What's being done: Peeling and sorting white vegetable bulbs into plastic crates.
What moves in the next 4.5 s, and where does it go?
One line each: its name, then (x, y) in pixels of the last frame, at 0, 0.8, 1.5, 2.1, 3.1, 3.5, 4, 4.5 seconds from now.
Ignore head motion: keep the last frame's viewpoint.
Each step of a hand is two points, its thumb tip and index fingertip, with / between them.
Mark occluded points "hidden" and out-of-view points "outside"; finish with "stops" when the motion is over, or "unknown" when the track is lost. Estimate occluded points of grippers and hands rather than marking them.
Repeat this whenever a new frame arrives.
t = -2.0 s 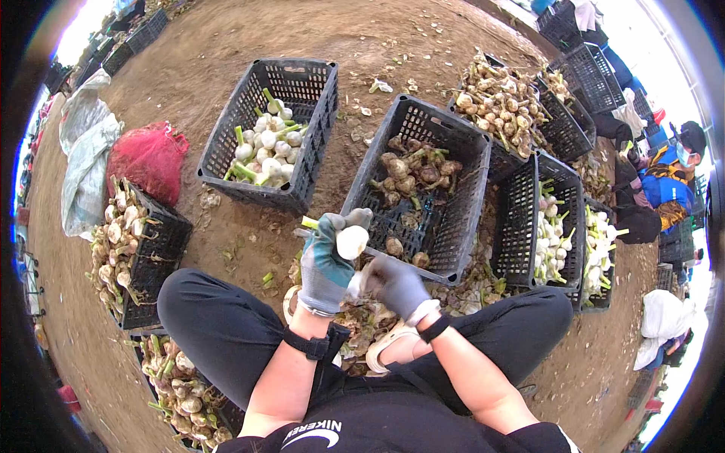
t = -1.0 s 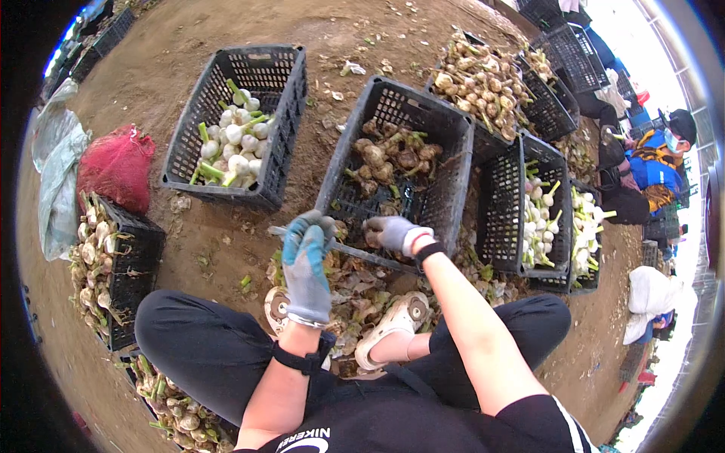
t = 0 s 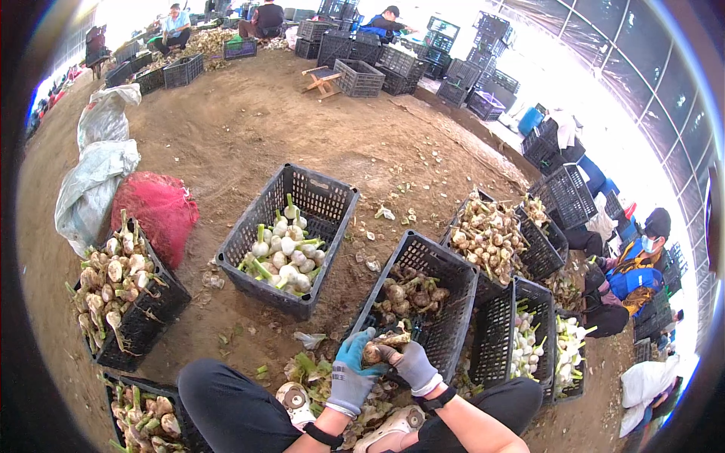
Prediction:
garlic bulb with green stem: (375, 351) (388, 357) (384, 346) (389, 368) (371, 356) (360, 355) (359, 360) (307, 252)
left hand: (385, 364)/(369, 330) (398, 368)/(379, 325) (368, 331)/(383, 335) (403, 383)/(395, 350) (381, 350)/(381, 341) (350, 340)/(363, 334) (349, 344)/(359, 344) (339, 318)/(337, 302)
right hand: (374, 352)/(375, 348) (394, 351)/(388, 344) (394, 354)/(396, 344) (410, 350)/(407, 340) (388, 372)/(389, 368) (381, 390)/(381, 387) (370, 392)/(370, 385) (404, 359)/(404, 356)

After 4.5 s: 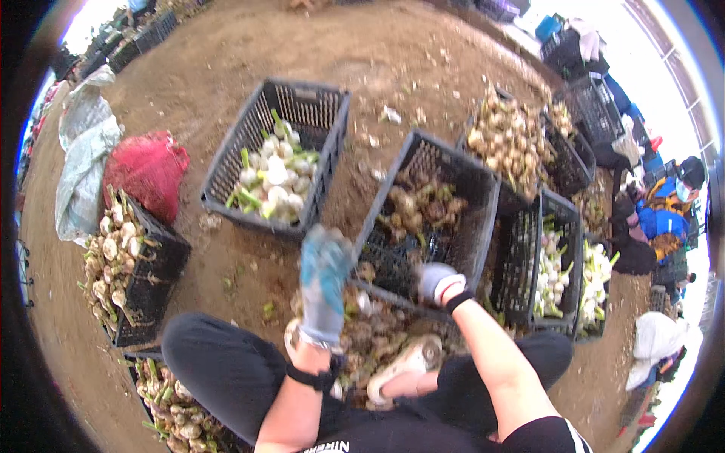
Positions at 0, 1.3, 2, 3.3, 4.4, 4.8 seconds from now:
garlic bulb with short stem: hidden (379, 276) (388, 280) (386, 292) (351, 282) hidden
left hand: (323, 249)/(323, 228) (394, 291)/(373, 255) (408, 294)/(389, 263) (394, 306)/(393, 266) (338, 272)/(355, 260) (289, 239)/(302, 220)
right hand: (418, 284)/(418, 279) (398, 279)/(404, 275) (417, 275)/(425, 272) (417, 277)/(414, 273) (476, 277)/(458, 274) (402, 297)/(398, 294)

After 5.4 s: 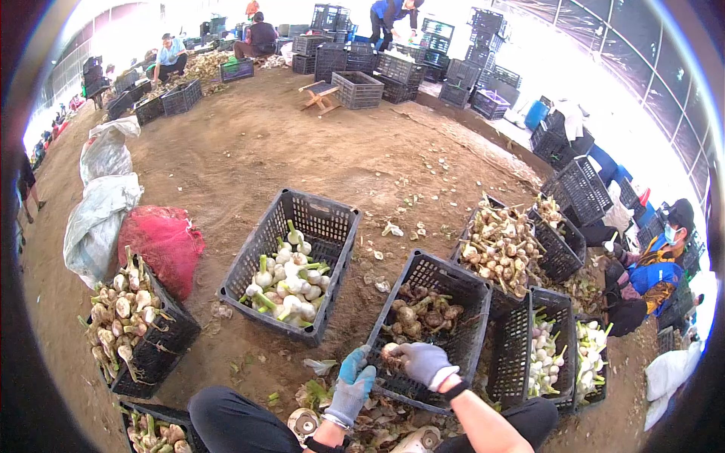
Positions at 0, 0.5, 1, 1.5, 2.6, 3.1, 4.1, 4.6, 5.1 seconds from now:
garlic bulb with green stem: (392, 354) (383, 372) (400, 379) (388, 375) (380, 385) (389, 393) (374, 390) (353, 386) (369, 393)
left hand: (370, 366)/(365, 350) (399, 391)/(374, 357) (400, 393)/(397, 369) (386, 375)/(385, 354) (400, 390)/(380, 367) (390, 413)/(386, 375) (379, 384)/(374, 362) (334, 370)/(355, 347) (363, 377)/(363, 349)
right hand: (404, 359)/(397, 353) (387, 369)/(391, 361) (403, 374)/(402, 365) (410, 369)/(400, 367) (408, 384)/(403, 374) (414, 371)/(411, 366) (399, 391)/(400, 388) (383, 400)/(382, 390) (383, 385)/(379, 381)

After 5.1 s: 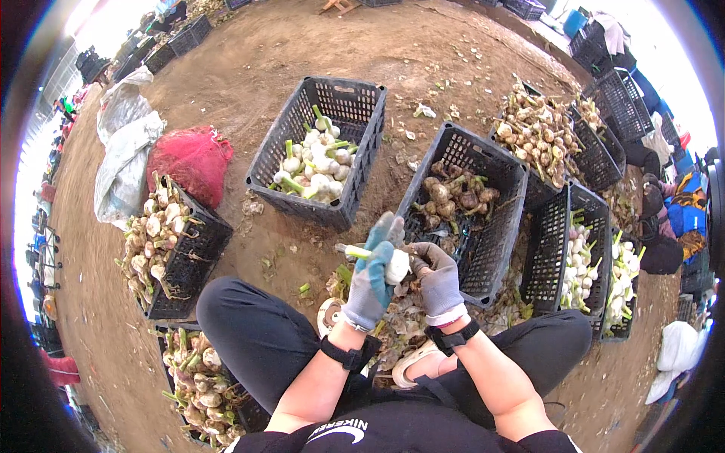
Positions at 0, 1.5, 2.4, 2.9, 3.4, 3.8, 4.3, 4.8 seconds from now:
garlic bulb with long green stem: hidden (428, 209) (419, 232) (424, 228) (411, 230) (403, 232) (426, 252) (360, 236)
left hand: (384, 244)/(387, 215) (421, 232)/(391, 208) (418, 250)/(399, 213) (411, 236)/(405, 208) (396, 222)/(418, 216) (407, 236)/(385, 210) (416, 262)/(419, 234) (324, 223)/(352, 203)
right hand: (410, 261)/(405, 254) (433, 192)/(436, 161) (424, 220)/(427, 214) (439, 225)/(432, 217) (423, 236)/(420, 223) (428, 235)/(424, 216) (435, 231)/(428, 219) (408, 332)/(405, 311)

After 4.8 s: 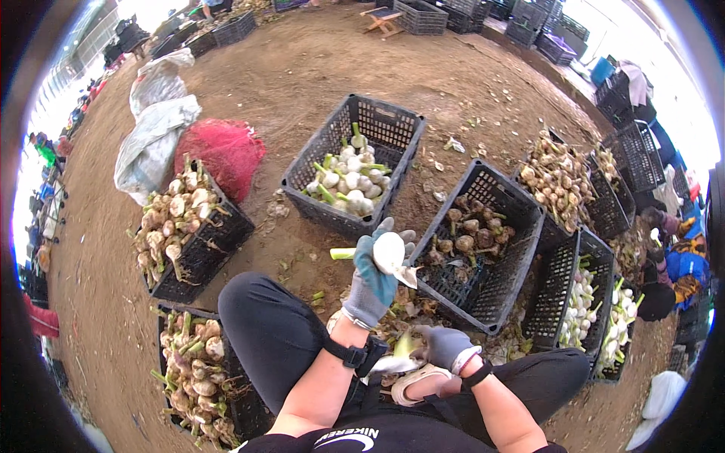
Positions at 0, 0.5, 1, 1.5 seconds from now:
garlic bulb with long green stem: (387, 253) (398, 264) (343, 173) (343, 173)
left hand: (363, 234)/(388, 220) (387, 237)/(407, 237) (400, 240)/(399, 231) (430, 257)/(427, 245)
right hand: (418, 349)/(417, 329) (434, 279)/(435, 268) (461, 248)/(472, 241) (469, 250)/(463, 232)

